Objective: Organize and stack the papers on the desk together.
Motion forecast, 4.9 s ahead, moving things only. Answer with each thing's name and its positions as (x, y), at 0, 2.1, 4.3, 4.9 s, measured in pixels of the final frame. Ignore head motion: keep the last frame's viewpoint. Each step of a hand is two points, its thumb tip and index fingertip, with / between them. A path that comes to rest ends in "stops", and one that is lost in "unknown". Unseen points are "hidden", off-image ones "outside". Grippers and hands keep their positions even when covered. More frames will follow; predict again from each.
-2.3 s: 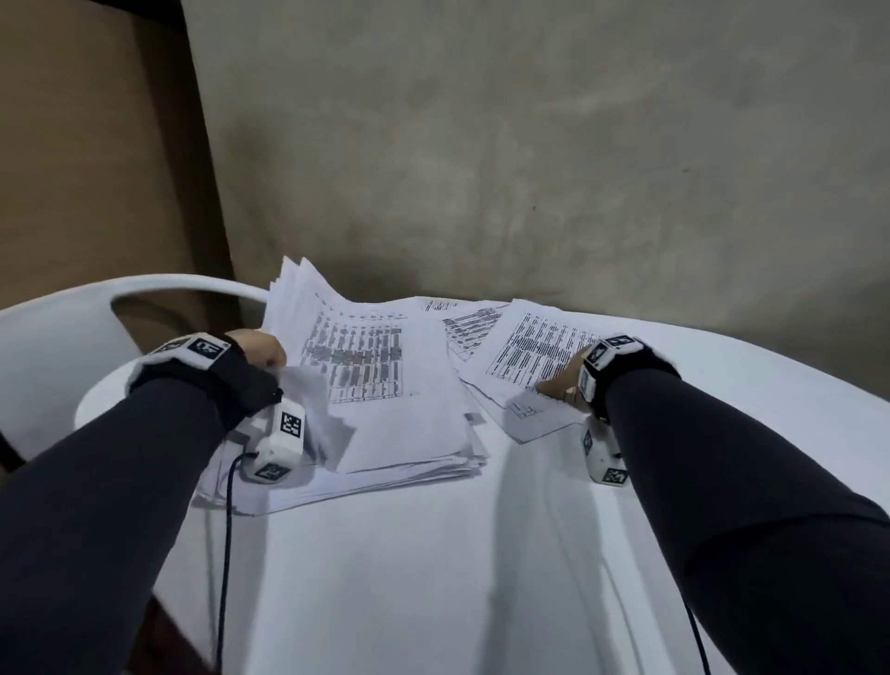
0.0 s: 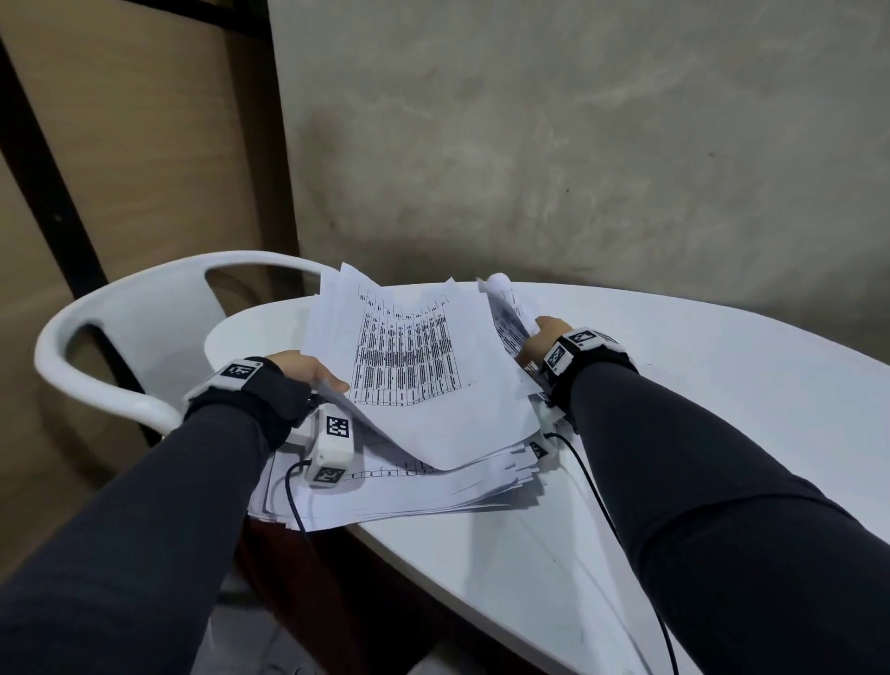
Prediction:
stack of printed papers: (406, 390) (400, 408) (402, 388) (407, 387)
few loose printed sheets: (509, 317) (436, 338) (521, 177) hidden
left hand: (342, 391)/(316, 384) (336, 350)/(331, 368) (341, 386)/(319, 382) (331, 305)/(354, 330)
right hand: (518, 361)/(528, 350) (504, 347)/(507, 356) (570, 247)/(574, 243) (508, 378)/(495, 340)

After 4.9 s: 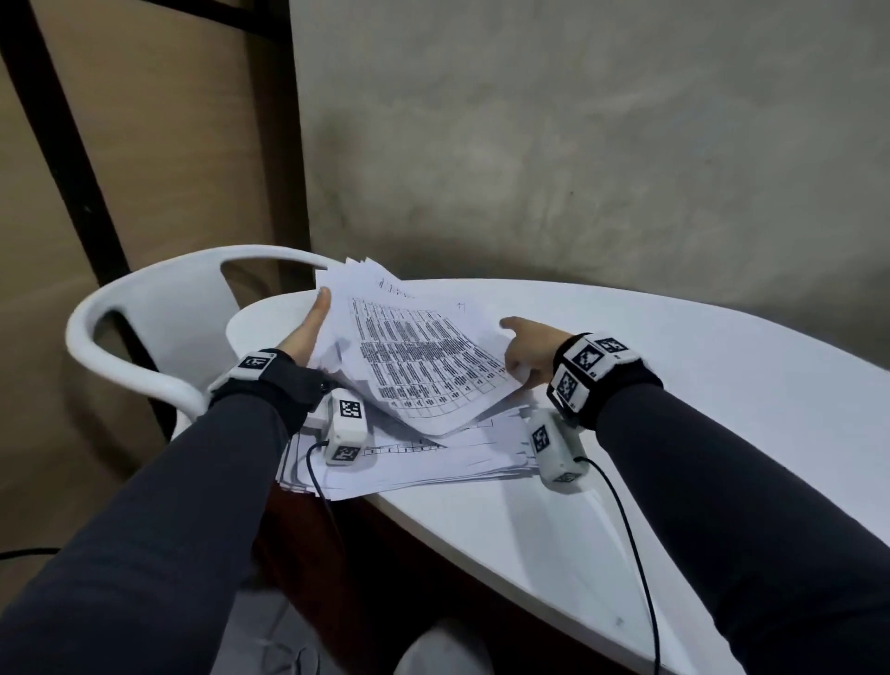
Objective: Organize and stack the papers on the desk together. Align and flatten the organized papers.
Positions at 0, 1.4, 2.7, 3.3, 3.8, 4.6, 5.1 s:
stack of printed papers: (417, 373) (613, 271) (609, 294) (595, 310) (592, 314) (595, 222) (582, 365)
left hand: (349, 294)/(368, 319) (615, 160)/(528, 122) (515, 92)/(513, 81) (540, 113)/(550, 106) (555, 120)/(544, 113) (469, 247)/(392, 225) (525, 322)/(488, 282)
right hand: (512, 366)/(500, 332) (752, 123)/(816, 91) (771, 120)/(811, 79) (724, 137)/(723, 137) (729, 130)/(719, 140) (744, 169)/(764, 140) (725, 323)/(745, 303)

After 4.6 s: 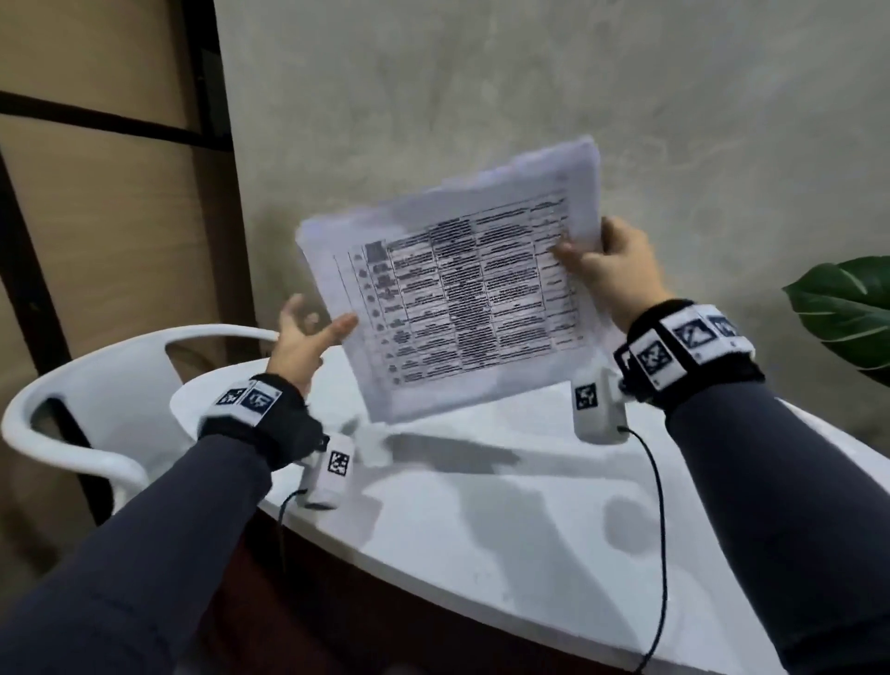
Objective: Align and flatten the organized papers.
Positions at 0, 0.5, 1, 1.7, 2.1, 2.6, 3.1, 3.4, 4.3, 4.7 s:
stack of printed papers: (462, 285) (470, 393) (473, 360) (487, 352) (488, 355) (476, 354) (472, 335) (481, 315) (493, 350) (519, 304)
left hand: (368, 310)/(316, 298) (416, 362)/(396, 337) (438, 306)/(439, 278) (448, 321)/(395, 287) (457, 283)/(374, 211) (437, 300)/(396, 244) (424, 328)/(371, 268) (406, 320)/(382, 296) (465, 301)/(467, 282) (464, 291)/(428, 282)
right hand: (547, 245)/(557, 226) (566, 350)/(578, 334) (494, 313)/(504, 266) (540, 317)/(560, 301) (586, 208)/(593, 232) (582, 223)/(578, 227) (494, 245)/(484, 240) (569, 270)/(578, 253) (504, 310)/(515, 292) (581, 274)/(591, 260)

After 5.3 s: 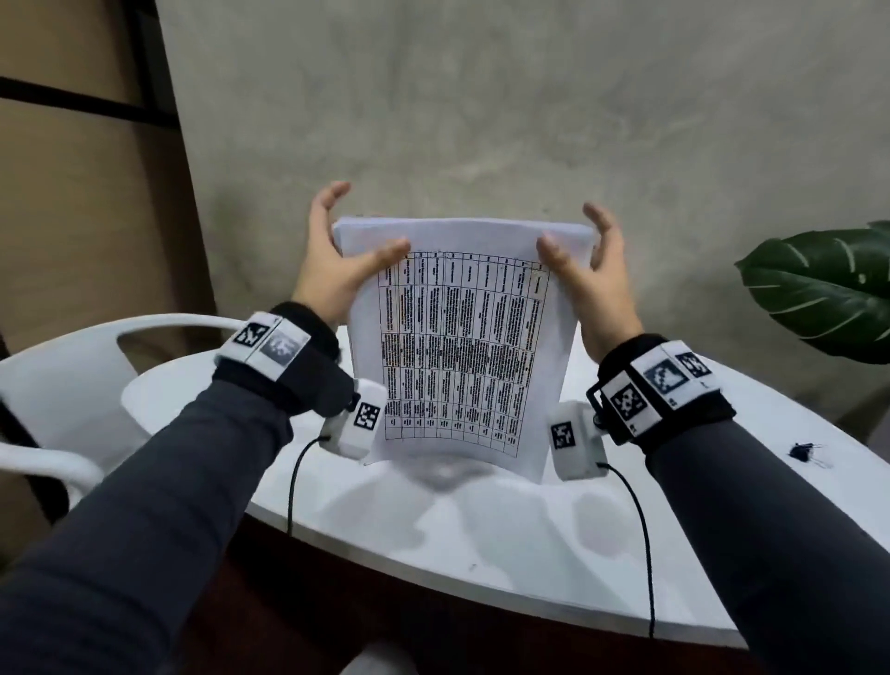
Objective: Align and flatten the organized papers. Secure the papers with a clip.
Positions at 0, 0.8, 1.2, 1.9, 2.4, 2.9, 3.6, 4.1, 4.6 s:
stack of printed papers: (459, 345) (472, 298) (467, 343) (467, 339) (528, 331) (566, 328) (508, 337) (460, 348) (459, 359)
black binder clip: (802, 452) (802, 452) (802, 452) (802, 452) hidden hidden (653, 354) (548, 158) (529, 200)
left hand: (412, 249)/(361, 197) (422, 277)/(394, 256) (423, 347)/(405, 324) (419, 354)/(408, 335) (476, 342)/(469, 330) (520, 341)/(518, 327) (463, 344)/(459, 329) (426, 354)/(406, 330) (407, 354)/(404, 345)
right hand: (536, 244)/(572, 216) (518, 295)/(542, 299) (510, 371)/(513, 360) (509, 381)/(513, 376) (712, 373)/(730, 387) (762, 456)/(790, 445) (642, 342)/(653, 356) (514, 194)/(538, 133) (504, 212)/(517, 176)

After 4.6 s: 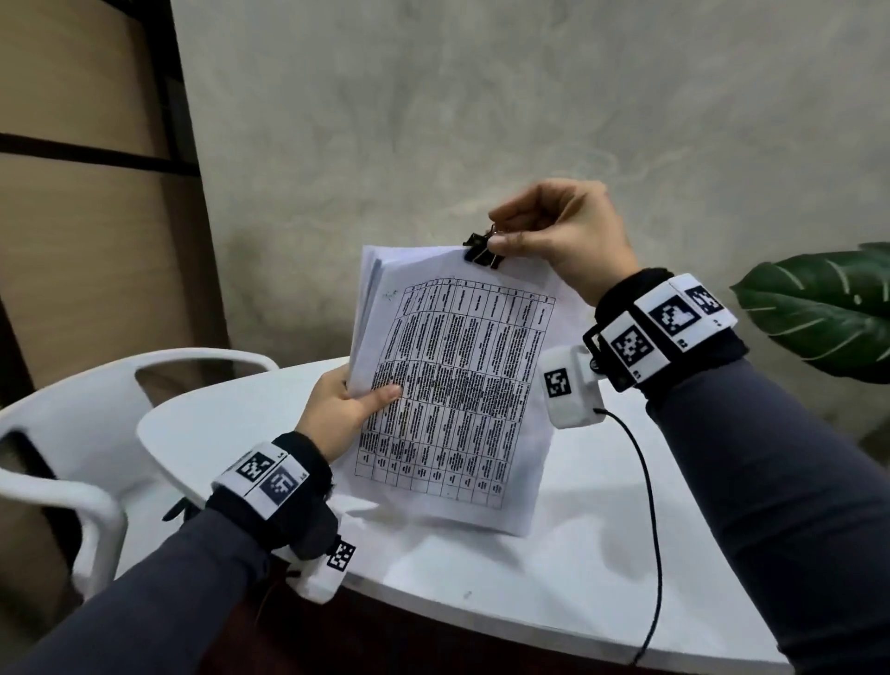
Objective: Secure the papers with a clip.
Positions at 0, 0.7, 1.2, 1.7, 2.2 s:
stack of printed papers: (452, 387) (463, 393) (469, 374) (488, 354) (492, 382)
black binder clip: (483, 249) (487, 254) (471, 238) (505, 219) (478, 315)
left hand: (402, 383)/(399, 374) (409, 385)/(407, 374) (415, 379)/(413, 362) (434, 355)/(433, 340) (448, 382)/(446, 371)
right hand: (486, 250)/(495, 218) (484, 237)/(485, 211) (470, 221)/(477, 220) (478, 261)/(478, 197) (558, 357)/(553, 379)

